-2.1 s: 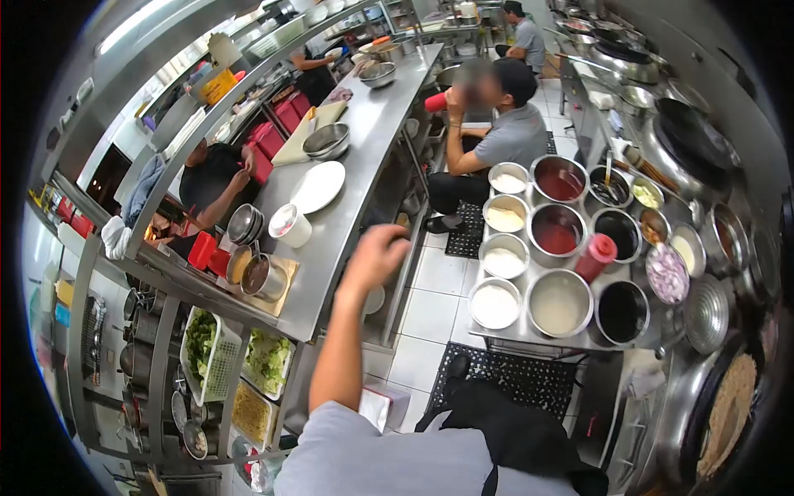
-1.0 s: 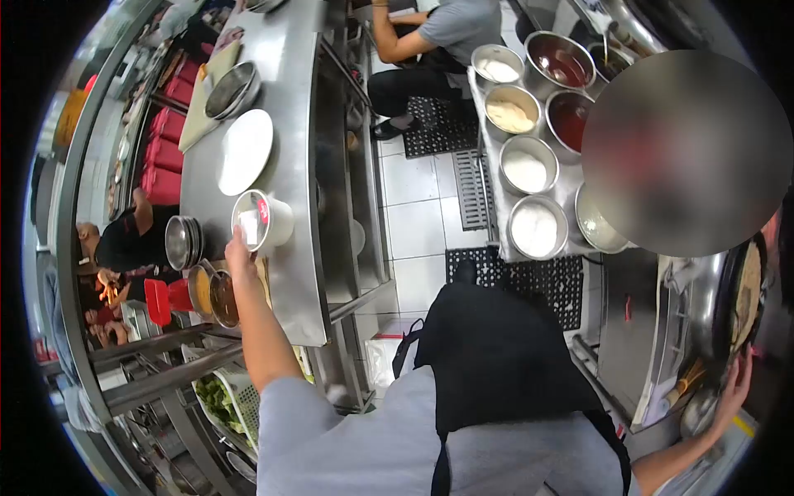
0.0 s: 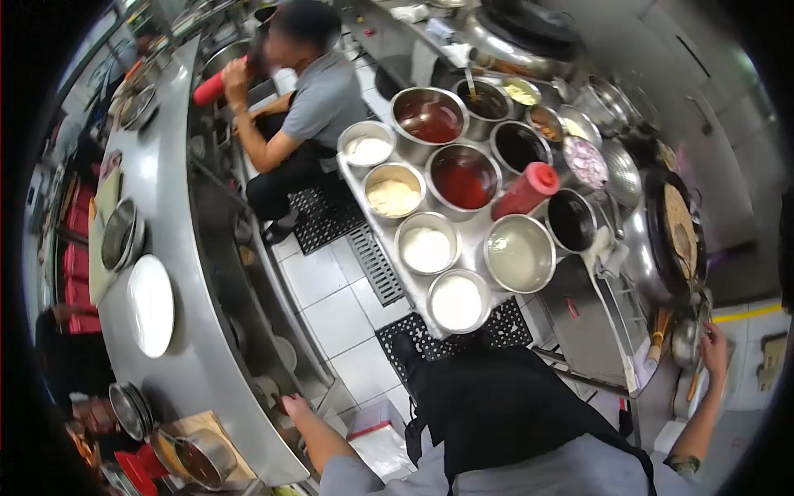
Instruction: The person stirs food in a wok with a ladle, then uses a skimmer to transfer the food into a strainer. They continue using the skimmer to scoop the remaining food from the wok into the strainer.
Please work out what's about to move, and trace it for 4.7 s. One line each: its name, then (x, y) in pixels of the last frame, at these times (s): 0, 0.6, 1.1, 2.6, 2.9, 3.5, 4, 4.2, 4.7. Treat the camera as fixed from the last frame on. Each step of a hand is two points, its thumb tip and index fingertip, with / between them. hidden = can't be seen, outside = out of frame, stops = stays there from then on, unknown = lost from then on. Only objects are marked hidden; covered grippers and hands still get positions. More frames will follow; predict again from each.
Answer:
long-handled wire mesh skimmer: (684, 248) (702, 249) (721, 256) (720, 233) (709, 216) (718, 253) (720, 262) (714, 263) (707, 261)
left hand: (290, 390)/(290, 393) (490, 358)/(482, 356) (654, 298)/(655, 291) (643, 298)/(645, 291) stops
right hand: (705, 336)/(706, 322) (694, 303)/(703, 290) (715, 314)/(717, 302) (714, 288)/(714, 278) (710, 279)/(708, 266) (721, 320)/(721, 308) (715, 338)/(715, 325) (715, 343)/(714, 331) (708, 341)/(707, 330)

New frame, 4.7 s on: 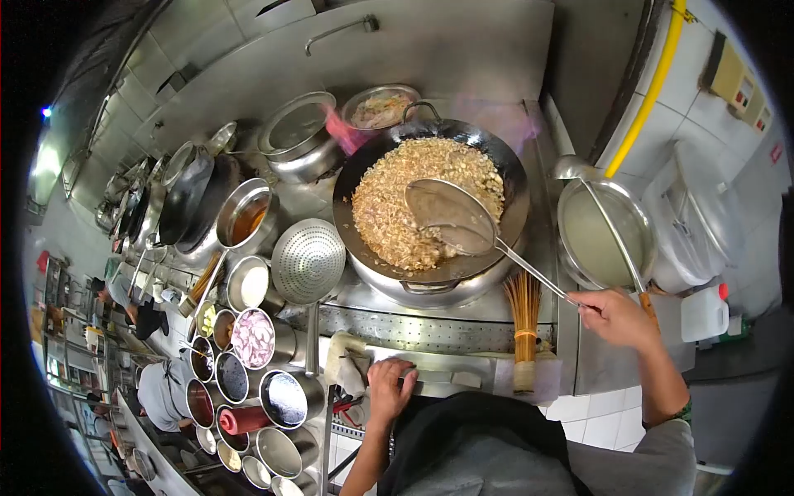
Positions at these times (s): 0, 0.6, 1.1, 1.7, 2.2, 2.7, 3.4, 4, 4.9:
long-handled wire mesh skimmer: (458, 221) (412, 223) (385, 239) (372, 177) (427, 185) (447, 144) (460, 161) (472, 171) (400, 205)
left hand: (415, 374)/(409, 366) (415, 373)/(409, 365) (415, 373)/(409, 365) (414, 375)/(409, 366) (416, 373)/(409, 365) (408, 387)/(405, 379) (425, 406)/(421, 403) (430, 403)/(428, 399) (435, 398)/(430, 384)
right hand: (584, 313)/(568, 298) (549, 325)/(532, 312) (522, 325)/(506, 310) (496, 259)/(478, 246) (559, 247)/(538, 230) (564, 234)/(546, 216) (556, 236)/(540, 219) (564, 284)/(550, 262) (528, 315)/(512, 291)

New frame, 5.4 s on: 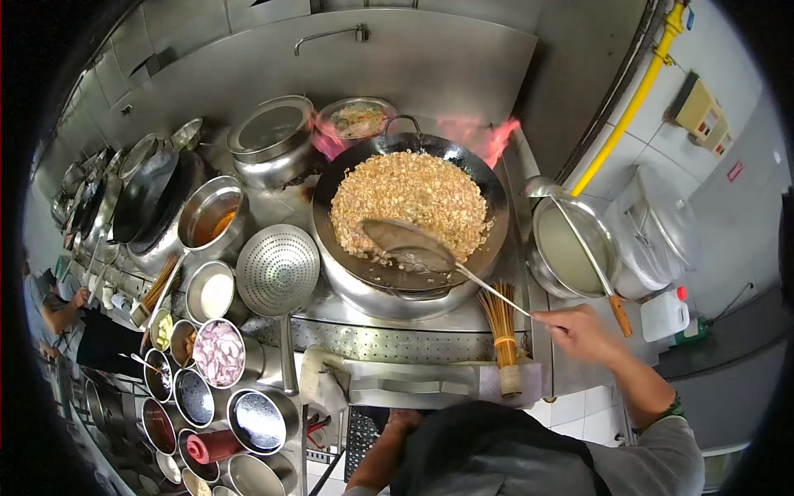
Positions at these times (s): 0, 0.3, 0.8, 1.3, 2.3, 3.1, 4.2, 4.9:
long-handled wire mesh skimmer: (416, 248) (447, 241) (462, 212) (448, 174) (428, 162) (428, 179) (476, 159) (468, 172)
left hand: (426, 408)/(421, 395) (426, 409)/(421, 397) (428, 410)/(418, 394) (429, 409)/(420, 394) (380, 403)/(370, 398) (386, 400)/(379, 391) (384, 405)/(377, 395) (387, 406)/(381, 397)
right hand: (549, 335)/(532, 317) (590, 313)/(570, 298) (550, 333)/(536, 312) (519, 280)/(511, 263) (524, 236)/(509, 223) (562, 250)/(542, 240) (555, 260)/(544, 245) (557, 269)/(545, 251)

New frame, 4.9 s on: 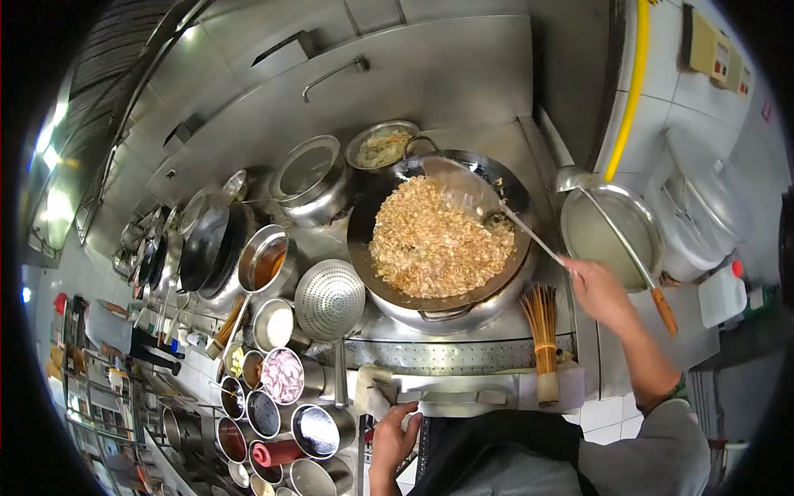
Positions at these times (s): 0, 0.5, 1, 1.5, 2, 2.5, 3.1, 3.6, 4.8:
long-handled wire mesh skimmer: (468, 190) (464, 204) (456, 249) (440, 256) (429, 254) (463, 199) (420, 194) (434, 183) (471, 174)
left hand: (418, 416)/(414, 408) (413, 419)/(408, 411) (417, 417)/(412, 408) (413, 419)/(407, 410) (414, 420)/(406, 407) (407, 423)/(400, 411) (397, 417)/(393, 404) (351, 402)/(347, 390) (346, 385)/(338, 375)
right hand: (577, 274)/(562, 256) (571, 301)/(556, 285) (590, 314)/(571, 299) (571, 325)/(555, 314) (572, 323)/(555, 312) (576, 267)/(570, 255) (534, 268)/(521, 252) (535, 276)/(526, 261) (568, 257)/(554, 241)

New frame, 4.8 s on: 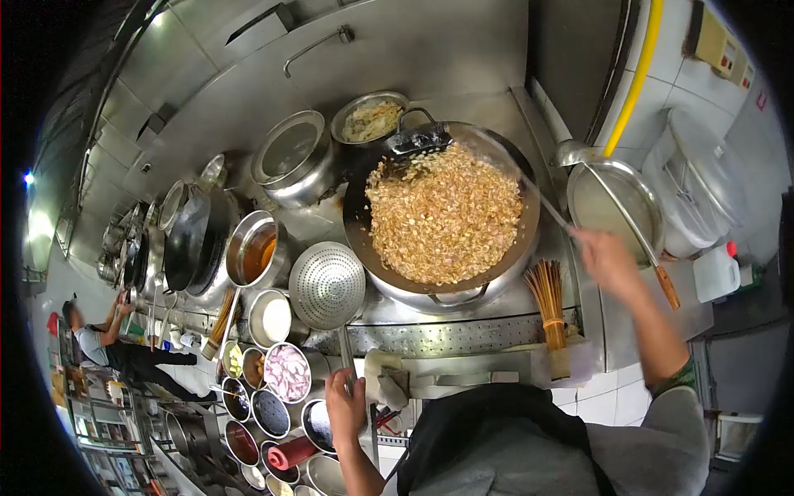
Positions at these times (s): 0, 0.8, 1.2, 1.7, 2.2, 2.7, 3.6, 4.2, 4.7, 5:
long-handled wire mesh skimmer: (488, 154) (392, 196) (484, 157) (475, 183) (439, 203) (430, 215) (469, 178) (470, 151) (475, 221) (441, 227)
large perforated steel strainer: (328, 286) (328, 286) (328, 286) (328, 286) (328, 286) (328, 286) (329, 286) (334, 298) (295, 281) (285, 252)
left hand: (359, 382)/(349, 373) (364, 391)/(349, 378) (366, 389)/(351, 376) (373, 374)/(361, 360) (370, 373)/(355, 358) (364, 383)/(341, 364) (365, 381)/(339, 365) (357, 380)/(357, 377) (339, 405)/(325, 383) (340, 394)/(317, 370)
right hand: (588, 245)/(574, 228) (530, 222)/(516, 213) (613, 219)/(596, 203) (562, 294)/(552, 275) (558, 306)/(543, 285) (571, 327)/(553, 308) (584, 291)/(568, 271) (586, 252)/(575, 236) (557, 299)/(541, 288) (501, 288)/(488, 277)

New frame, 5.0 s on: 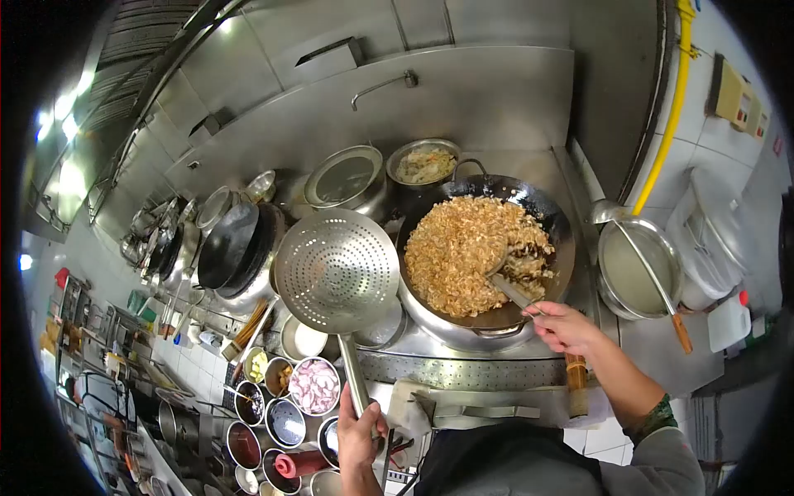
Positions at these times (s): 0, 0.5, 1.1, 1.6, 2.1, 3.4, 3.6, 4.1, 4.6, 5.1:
long-handled wire mesh skimmer: (489, 267) (503, 232) (491, 197) (547, 183) (543, 242) (476, 203) (476, 204) (554, 194) (502, 231) (506, 209)
large perforated steel strainer: (336, 272) (355, 252) (467, 232) (455, 242) (418, 221) (453, 240) (455, 242) (442, 233) (413, 190) (390, 206)
left hand: (377, 406)/(355, 382) (390, 386)/(378, 368) (479, 325)/(477, 323) (458, 338)/(458, 339) (424, 335)/(421, 328) (450, 343)/(447, 335) (454, 342)/(450, 335) (441, 339)/(439, 332) (407, 293)/(408, 292) (395, 317)/(392, 315)
right hand: (536, 324)/(525, 315) (578, 317)/(566, 304) (567, 318)/(558, 300) (613, 276)/(606, 263) (603, 316)/(593, 306) (588, 298)/(574, 278) (589, 301)/(573, 283) (609, 276)/(603, 263) (555, 298)/(544, 290) (583, 295)/(570, 284)

